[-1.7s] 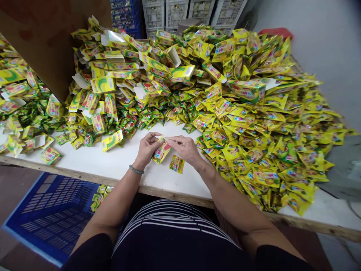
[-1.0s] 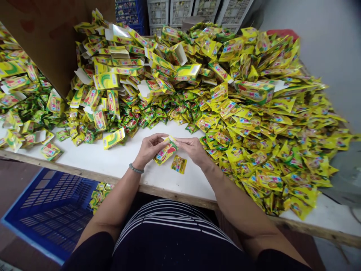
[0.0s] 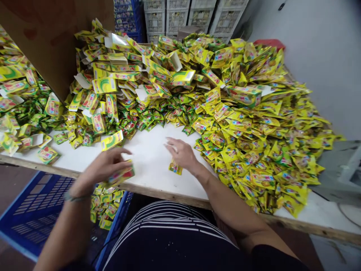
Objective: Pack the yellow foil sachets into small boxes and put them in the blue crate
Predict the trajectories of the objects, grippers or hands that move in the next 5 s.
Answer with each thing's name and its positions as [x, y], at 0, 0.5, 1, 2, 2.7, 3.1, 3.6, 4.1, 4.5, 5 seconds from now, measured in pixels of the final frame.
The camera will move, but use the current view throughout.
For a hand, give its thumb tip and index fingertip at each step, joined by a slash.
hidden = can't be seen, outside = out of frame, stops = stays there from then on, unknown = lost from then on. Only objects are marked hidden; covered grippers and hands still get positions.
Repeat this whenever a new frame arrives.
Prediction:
yellow foil sachet: [175, 168] [172, 160] [174, 145] [162, 154] [173, 138] [170, 147] [168, 150] [169, 146] [167, 147] hidden
small green sachet: hidden hidden [138, 130] [160, 154] [170, 138] hidden hidden hidden hidden hidden
small yellow box: [112, 140] [112, 140] [112, 140] [112, 140] [156, 153] [160, 162] [159, 163] [161, 160] [161, 160] [158, 159]
left hand: [132, 165]/[133, 158] [131, 137]/[131, 139] [141, 130]/[143, 130] [155, 151]/[151, 146] [154, 147]/[156, 144] [164, 154]/[162, 147] [166, 161]/[164, 157] [167, 163]/[163, 149] [167, 164]/[168, 151] [167, 159]/[163, 154]
right hand: [166, 146]/[164, 142] [172, 156]/[175, 156] [171, 142]/[173, 143] [164, 151]/[165, 150] [174, 138]/[175, 136] [169, 147]/[169, 147] [166, 149]/[165, 147] [166, 145]/[169, 143] [164, 148]/[166, 147] [162, 144]/[160, 150]

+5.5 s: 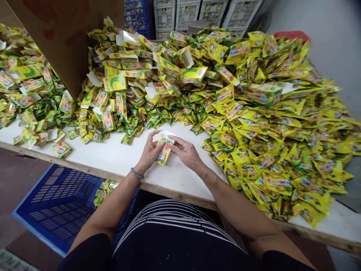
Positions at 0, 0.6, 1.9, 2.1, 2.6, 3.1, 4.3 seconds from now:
small yellow box: [164, 151] [165, 155] [92, 181] hidden hidden hidden hidden
small yellow box: hidden hidden hidden hidden hidden [147, 139] [166, 152]
left hand: [167, 141]/[161, 132] [167, 145]/[159, 138] [109, 162]/[109, 157] [108, 153]/[106, 148] [153, 98]/[158, 87] [148, 142]/[151, 135] [169, 152]/[164, 148]
right hand: [168, 145]/[167, 137] [171, 143]/[166, 147] [181, 124]/[176, 118] [183, 111]/[179, 104] [184, 109]/[178, 107] [185, 137]/[185, 136] [177, 141]/[178, 134]

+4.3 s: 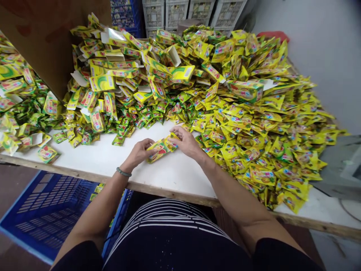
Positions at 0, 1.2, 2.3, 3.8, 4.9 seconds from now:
small green sachet: hidden [174, 138] [169, 145] hidden hidden
left hand: [160, 152]/[155, 148] [160, 146]/[156, 141] [164, 153]/[164, 146] [151, 138]/[149, 131] [156, 143]/[151, 137]
right hand: [168, 140]/[169, 133] [173, 140]/[174, 131] [167, 145]/[166, 146] [162, 140]/[163, 130] [160, 141]/[158, 140]

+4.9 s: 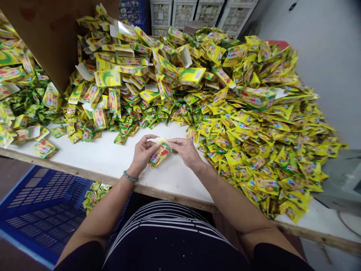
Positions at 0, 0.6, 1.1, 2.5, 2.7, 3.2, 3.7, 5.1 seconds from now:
small green sachet: [175, 147] [175, 147] [175, 147] [174, 136] [178, 136] [178, 138] [165, 137] [177, 133]
yellow foil sachet: [192, 135] [192, 135] [192, 134] hidden [182, 145] [182, 145] [180, 143] [186, 134]
right hand: [166, 143]/[164, 142] [160, 148]/[156, 139] [193, 137]/[191, 125] [181, 137]/[174, 134] [184, 132]/[180, 135] [181, 132]/[182, 136] [178, 147]/[183, 142] [182, 130]/[184, 129]

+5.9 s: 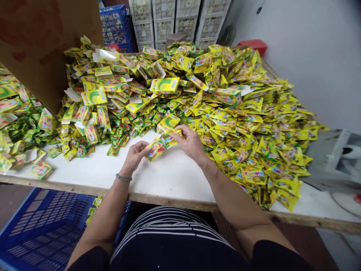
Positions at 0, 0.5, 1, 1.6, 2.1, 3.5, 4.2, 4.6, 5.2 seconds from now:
yellow foil sachet: [172, 137] [167, 144] [163, 146] hidden hidden hidden hidden hidden hidden
small yellow box: [155, 149] [157, 154] [156, 156] [153, 154] [152, 155] [152, 156] [150, 157] [144, 158] hidden
small yellow box: [169, 123] [169, 123] [169, 123] [169, 123] [169, 123] [169, 123] [169, 123] [169, 123] [170, 133]
left hand: [154, 149]/[151, 147] [160, 151]/[160, 148] [162, 156]/[162, 147] [161, 153]/[159, 147] [157, 152]/[156, 146] [155, 148]/[150, 142] [150, 147]/[148, 142] [144, 148]/[142, 143] [132, 155]/[123, 141]
right hand: [172, 133]/[175, 131] [167, 141]/[167, 137] [163, 143]/[166, 139] [160, 143]/[158, 145] [156, 147]/[154, 143] [157, 144]/[156, 142] [155, 148]/[151, 141] [152, 150]/[147, 140] [172, 133]/[167, 128]

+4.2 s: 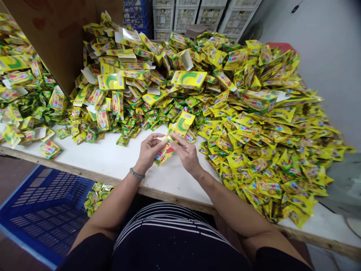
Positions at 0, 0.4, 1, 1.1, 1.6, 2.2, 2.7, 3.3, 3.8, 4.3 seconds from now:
small yellow box: [183, 123] [183, 123] [187, 130] [167, 137] [162, 162] [143, 171] [159, 174] [164, 174] [163, 177] [161, 177]
green and yellow sachet pair: hidden hidden hidden hidden hidden [180, 158] [185, 160] [177, 157] [173, 159] [168, 162]
left hand: [167, 142]/[163, 137] [160, 142]/[156, 137] [147, 148]/[137, 131] [166, 152]/[158, 131] [167, 156]/[161, 149] [147, 166]/[142, 155] [166, 170]/[163, 160] [168, 167]/[167, 160] [169, 170]/[168, 162] [169, 176]/[166, 164]
right hand: [170, 144]/[166, 135] [168, 145]/[162, 134] [191, 130]/[185, 124] [186, 133]/[180, 130] [213, 144]/[211, 142] [187, 151]/[184, 153] [179, 163]/[183, 159] [173, 163]/[174, 159] [170, 159]/[177, 163] [166, 164]/[170, 165]

